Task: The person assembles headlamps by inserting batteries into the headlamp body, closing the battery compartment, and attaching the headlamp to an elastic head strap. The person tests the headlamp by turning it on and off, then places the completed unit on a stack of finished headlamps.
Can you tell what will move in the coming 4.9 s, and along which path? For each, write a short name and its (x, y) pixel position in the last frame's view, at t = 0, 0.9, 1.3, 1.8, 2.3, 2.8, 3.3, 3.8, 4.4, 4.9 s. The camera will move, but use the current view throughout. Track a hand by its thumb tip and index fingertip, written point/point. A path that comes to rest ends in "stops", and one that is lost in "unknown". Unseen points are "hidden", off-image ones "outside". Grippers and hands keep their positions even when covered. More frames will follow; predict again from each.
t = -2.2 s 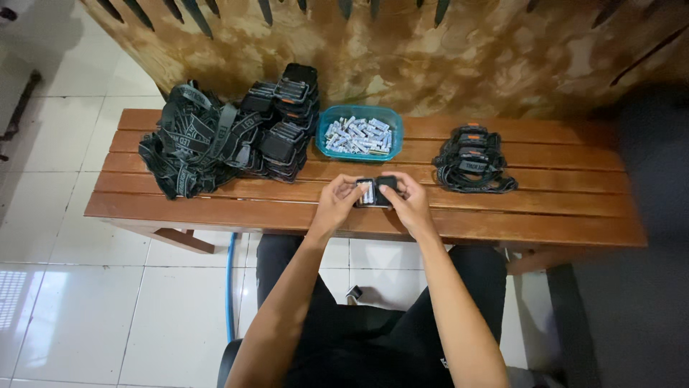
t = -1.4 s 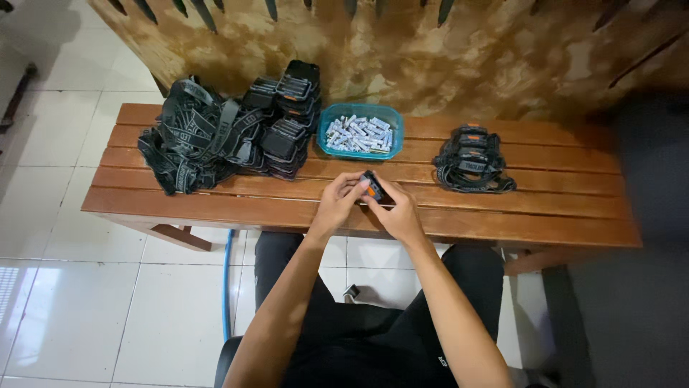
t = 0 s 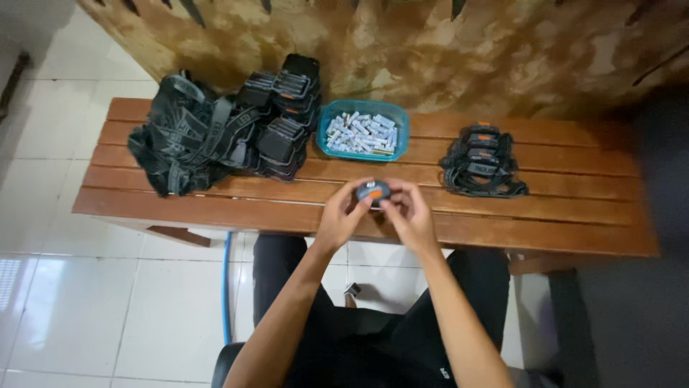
grey and black headlamp body with orange button: (372, 193) (392, 210) (392, 227) (399, 242) (399, 237) (402, 246) (401, 243) (395, 239) (402, 223) (396, 224)
left hand: (372, 198)/(372, 177) (397, 226)/(397, 184) (395, 236)/(400, 203) (406, 244)/(407, 222) (407, 245)/(406, 214) (407, 245)/(414, 224) (405, 244)/(409, 217) (399, 240)/(402, 216) (401, 237)/(388, 210) (409, 246)/(382, 216)
right hand: (383, 201)/(390, 183) (406, 221)/(405, 214) (416, 236)/(416, 228) (419, 251)/(419, 244) (419, 250)/(416, 243) (411, 261)/(420, 246) (417, 259)/(418, 233) (413, 255)/(412, 229) (408, 234)/(407, 209) (410, 234)/(410, 228)

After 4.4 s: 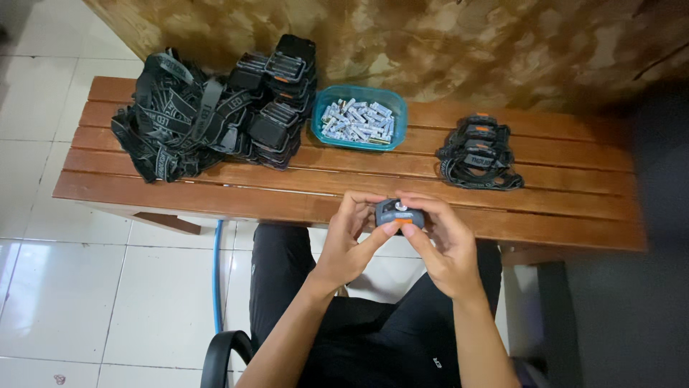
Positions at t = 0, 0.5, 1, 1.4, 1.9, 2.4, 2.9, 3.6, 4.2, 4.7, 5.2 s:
grey and black headlamp body with orange button: (398, 214) (393, 215) (394, 221) (387, 220) (390, 225) (385, 223) (386, 230) (389, 222) (398, 199) (394, 187) (395, 188)
left hand: (398, 228)/(385, 201) (406, 238)/(378, 207) (404, 242)/(379, 210) (402, 241)/(372, 212) (398, 247)/(379, 215) (396, 244)/(370, 215) (398, 254)/(375, 221) (389, 233)/(374, 204) (391, 209)/(387, 191) (389, 191)/(385, 173) (390, 191)/(388, 176)
right hand: (405, 226)/(404, 200) (407, 227)/(407, 221) (409, 230)/(414, 226) (408, 229)/(405, 226) (402, 240)/(410, 237) (402, 232)/(401, 227) (405, 240)/(407, 243) (395, 235)/(412, 211) (398, 205)/(393, 180) (398, 190)/(396, 175) (395, 188)/(393, 177)

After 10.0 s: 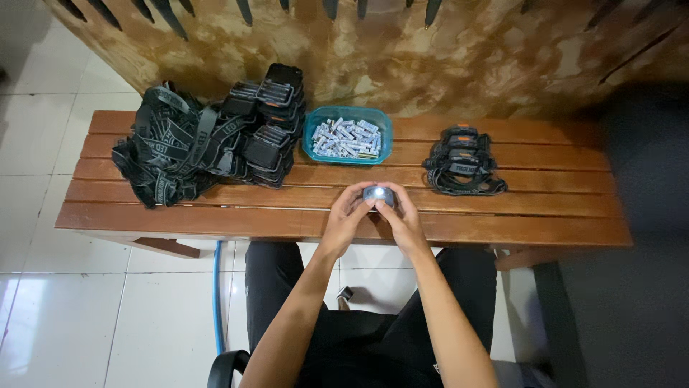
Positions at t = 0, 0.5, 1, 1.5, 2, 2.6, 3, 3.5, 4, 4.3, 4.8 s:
grey and black headlamp body with orange button: (378, 196) (378, 196) (379, 197) (374, 193) (371, 198) (370, 201) (371, 206) (364, 212) (385, 198) (374, 200) (375, 198)
left hand: (375, 200)/(372, 182) (373, 201)/(371, 182) (374, 200)/(372, 181) (373, 194)/(368, 178) (370, 197)/(367, 183) (373, 198)/(367, 188) (375, 191)/(364, 196) (368, 194)/(361, 184) (376, 211)/(374, 197) (367, 207)/(366, 183) (367, 206)/(360, 182)
right hand: (378, 204)/(381, 185) (377, 202)/(381, 184) (377, 203)/(380, 184) (381, 199)/(379, 185) (378, 197)/(376, 189) (384, 193)/(377, 194) (384, 195)/(372, 197) (367, 218)/(370, 185) (386, 198)/(394, 183) (376, 201)/(380, 182) (379, 201)/(389, 180)

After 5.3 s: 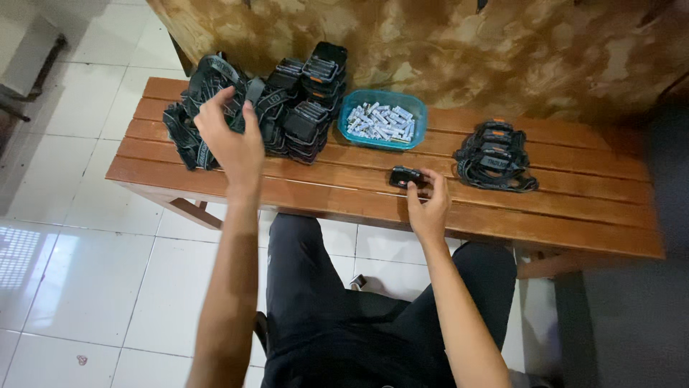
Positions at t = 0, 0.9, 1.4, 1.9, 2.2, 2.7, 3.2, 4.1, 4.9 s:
black and grey elastic head strap: (250, 99) (329, 136) (403, 194) (406, 184) (406, 185) (404, 189) (406, 212) (388, 230) (396, 228)
left hand: (245, 102)/(233, 90) (343, 132)/(344, 102) (405, 198)/(428, 176) (364, 175)/(374, 160) (363, 173)/(361, 153) (390, 196)/(388, 168) (387, 205)/(381, 177) (402, 226)/(399, 204) (384, 209)/(379, 195)
right hand: (411, 185)/(423, 171) (413, 185)/(424, 171) (408, 204)/(424, 158) (464, 185)/(467, 157) (450, 192)/(461, 169) (414, 218)/(418, 200) (419, 210)/(416, 203) (403, 243)/(406, 198) (410, 245)/(410, 242)

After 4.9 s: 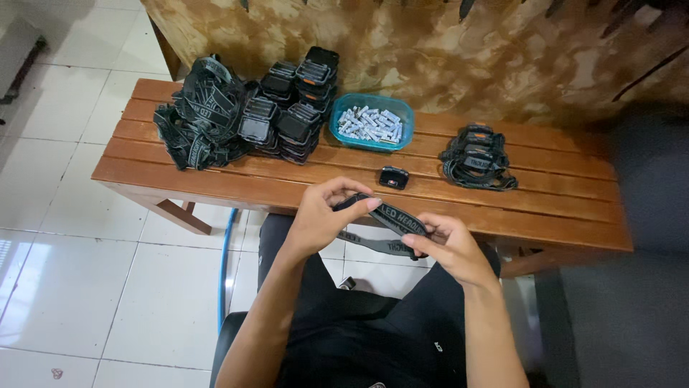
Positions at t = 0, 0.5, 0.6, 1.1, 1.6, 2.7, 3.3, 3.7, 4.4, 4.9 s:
black and grey elastic head strap: (388, 225) (392, 222) (390, 222) (388, 231) (391, 222) (401, 230) (393, 250) (407, 242) (402, 229) (384, 223)
left hand: (378, 203)/(373, 190) (369, 191)/(367, 183) (375, 192)/(373, 183) (407, 240)/(407, 211) (389, 203)/(386, 183) (403, 248)/(405, 242) (407, 261)/(408, 232) (406, 249)/(407, 223) (366, 205)/(371, 199) (391, 212)/(383, 201)
right hand: (403, 239)/(403, 235) (423, 226)/(422, 202) (413, 235)/(415, 205) (403, 235)/(404, 228) (391, 256)/(391, 236) (424, 223)/(425, 217) (415, 240)/(412, 218) (438, 227)/(442, 214) (442, 217)/(448, 201) (380, 228)/(386, 230)

